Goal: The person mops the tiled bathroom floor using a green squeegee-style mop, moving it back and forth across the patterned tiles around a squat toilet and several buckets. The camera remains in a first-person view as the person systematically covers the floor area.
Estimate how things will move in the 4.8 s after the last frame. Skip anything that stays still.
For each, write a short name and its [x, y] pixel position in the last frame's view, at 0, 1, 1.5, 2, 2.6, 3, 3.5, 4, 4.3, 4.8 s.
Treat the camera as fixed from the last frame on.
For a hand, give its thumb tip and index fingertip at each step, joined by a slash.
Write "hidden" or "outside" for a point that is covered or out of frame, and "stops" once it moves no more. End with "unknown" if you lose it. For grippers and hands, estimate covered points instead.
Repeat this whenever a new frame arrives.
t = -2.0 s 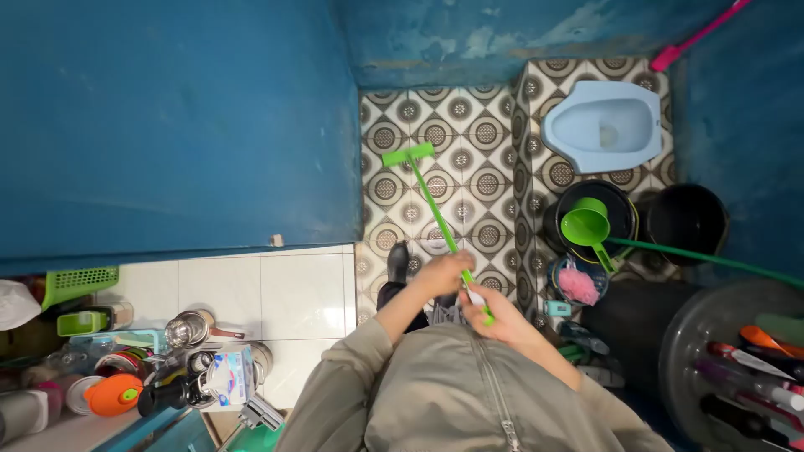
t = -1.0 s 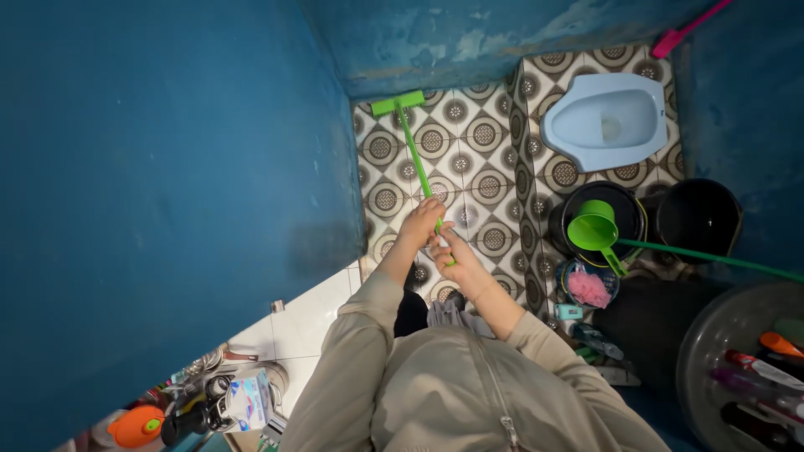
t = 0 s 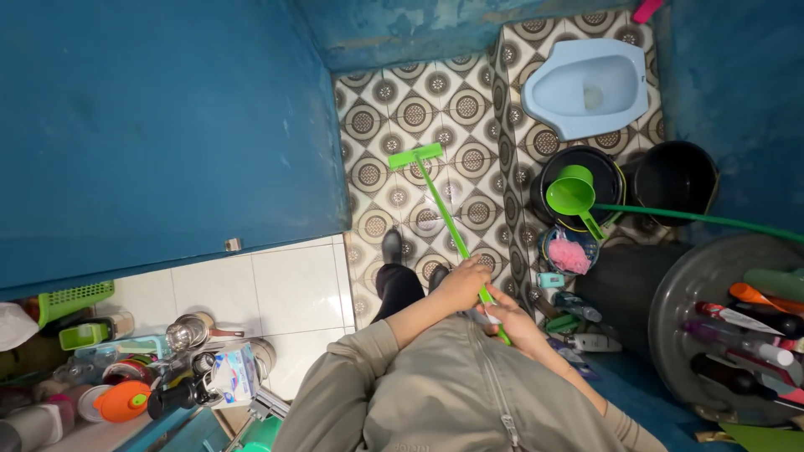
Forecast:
green long-handled squeegee mop: [445, 215] [417, 104] [478, 170] [495, 166] [474, 155] [451, 128] [466, 190] [461, 177] [466, 128] [479, 110]
left hand: [476, 296]/[487, 285] [436, 165]/[442, 171] [510, 239]/[520, 235] [524, 224]/[538, 219] [499, 228]/[509, 222] [465, 215]/[476, 194] [485, 266]/[499, 253] [478, 273]/[488, 259] [479, 224]/[491, 206] [502, 194]/[508, 186]
right hand: [487, 305]/[489, 286] [440, 177]/[446, 167] [524, 251]/[525, 237] [542, 231]/[537, 219] [511, 235]/[509, 224] [476, 203]/[475, 194] [493, 259]/[491, 254] [482, 267]/[485, 262] [490, 207]/[489, 203] [509, 187]/[509, 181]

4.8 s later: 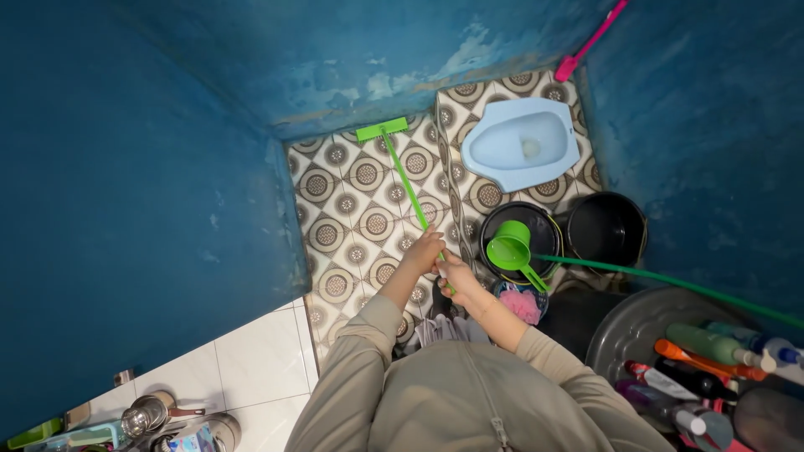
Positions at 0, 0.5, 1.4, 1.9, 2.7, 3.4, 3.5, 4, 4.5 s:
green long-handled squeegee mop: [406, 185] [435, 259] [430, 183] [441, 204] [440, 239] [430, 180] [432, 190] [426, 275] [402, 215]
left hand: [437, 260]/[442, 252] [465, 341]/[471, 330] [457, 260]/[461, 253] [474, 286]/[479, 277] [475, 317]/[477, 312] [457, 249]/[464, 247] [458, 257]/[466, 257] [463, 350]/[466, 345] [429, 295]/[434, 290]
right hand: [438, 257]/[441, 249] [463, 343]/[470, 331] [456, 258]/[457, 252] [478, 281]/[481, 273] [470, 321]/[477, 314] [458, 250]/[458, 245] [459, 261]/[459, 257] [460, 359]/[466, 347] [431, 294]/[430, 288]

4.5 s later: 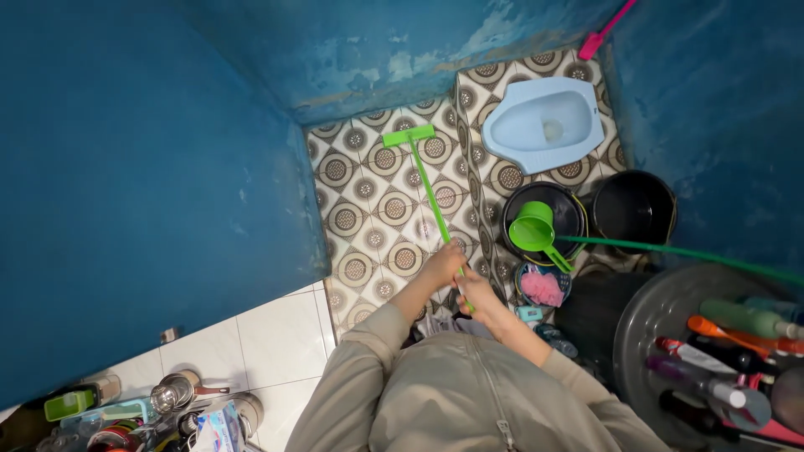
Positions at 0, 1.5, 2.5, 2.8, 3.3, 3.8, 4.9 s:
green long-handled squeegee mop: [430, 193] [404, 216] [391, 225] [375, 258] [357, 192] [356, 189] [326, 197]
left hand: [457, 273]/[462, 269] [434, 291]/[437, 288] [429, 291]/[431, 287] [415, 331]/[419, 326] [393, 268]/[397, 257] [397, 257]/[400, 253] [367, 272]/[370, 261]
right hand: [460, 271]/[457, 267] [432, 295]/[434, 287] [421, 297]/[422, 288] [407, 341]/[415, 325] [386, 263]/[394, 254] [387, 260]/[394, 252] [355, 267]/[367, 257]

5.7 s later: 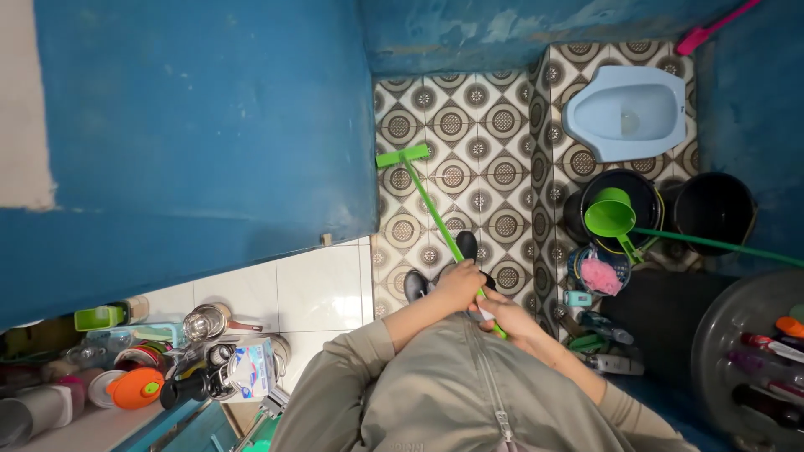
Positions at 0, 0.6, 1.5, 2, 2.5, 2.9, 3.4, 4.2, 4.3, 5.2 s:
green long-handled squeegee mop: [436, 216] [420, 155] [452, 228] [437, 195] [460, 171] [545, 226] [527, 189] [573, 227] [580, 235] [577, 226]
left hand: [481, 290]/[480, 289] [453, 235]/[455, 233] [494, 300]/[495, 300] [465, 274]/[470, 268] [492, 243]/[497, 237] [601, 299]/[603, 294] [574, 260]/[582, 251] [618, 306]/[622, 296] [627, 312]/[627, 301] [618, 306]/[623, 293]
right hand: [476, 296]/[479, 287] [450, 235]/[452, 227] [492, 307]/[495, 296] [464, 273]/[464, 265] [502, 245]/[501, 235] [623, 304]/[615, 291] [589, 263]/[581, 253] [653, 309]/[644, 294] [659, 316]/[649, 300] [645, 318]/[635, 298]

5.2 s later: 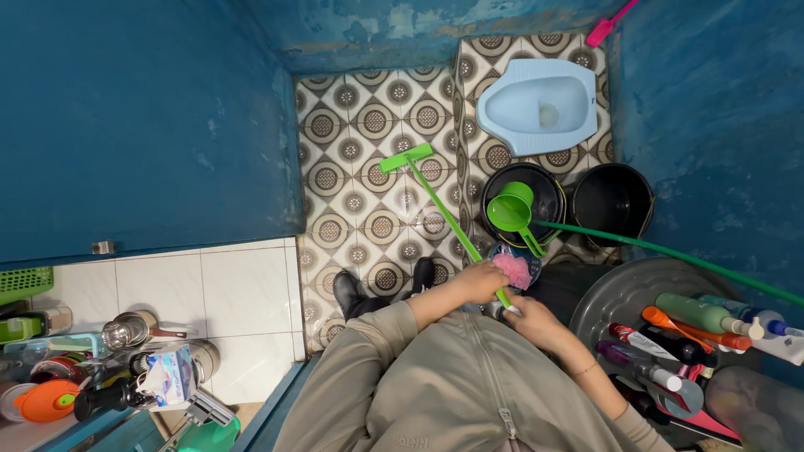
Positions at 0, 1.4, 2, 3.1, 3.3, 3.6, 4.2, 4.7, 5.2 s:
green long-handled squeegee mop: [452, 221] [430, 217] [441, 128] [448, 106] [449, 115] [462, 156] [455, 143] [440, 111] [456, 178]
left hand: [497, 300]/[503, 286] [454, 323]/[464, 317] [462, 212]/[464, 210] [457, 201]/[463, 196] [462, 211]/[469, 204] [482, 243]/[487, 239] [470, 229]/[472, 225] [447, 195]/[457, 193] [480, 272]/[487, 264]
right hand: [498, 311]/[497, 292] [445, 345]/[452, 331] [462, 226]/[463, 212] [459, 199]/[469, 193] [472, 206]/[479, 200] [505, 265]/[507, 261] [485, 247]/[489, 239] [460, 206]/[467, 205] [500, 287]/[507, 284]

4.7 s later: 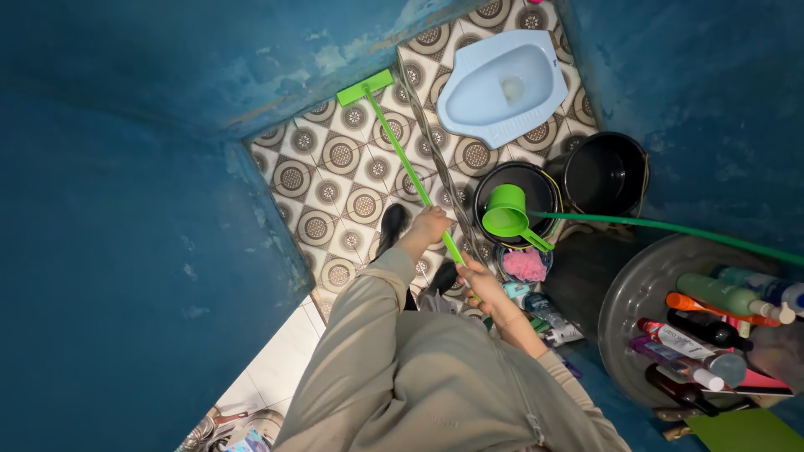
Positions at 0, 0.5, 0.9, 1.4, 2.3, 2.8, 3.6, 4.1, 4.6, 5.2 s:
green long-handled squeegee mop: [404, 159] [443, 222] [406, 170] [415, 193] [408, 188] [371, 158] [377, 208] [358, 188] [369, 222] [357, 216]
left hand: [440, 233]/[449, 227] [498, 306]/[502, 294] [448, 245]/[453, 238] [454, 271]/[460, 269] [464, 266]/[466, 257] [420, 233]/[427, 233] [423, 280]/[429, 278] [410, 259]/[410, 261] [417, 298]/[425, 288] [405, 283]/[413, 275]
right hand: [458, 263]/[464, 251] [523, 334]/[528, 321] [467, 270]/[472, 258] [484, 300]/[488, 286] [479, 294]/[485, 277] [430, 267]/[437, 252] [430, 326]/[437, 309] [414, 301]/[422, 284] [428, 333]/[435, 315] [414, 321]/[421, 303]

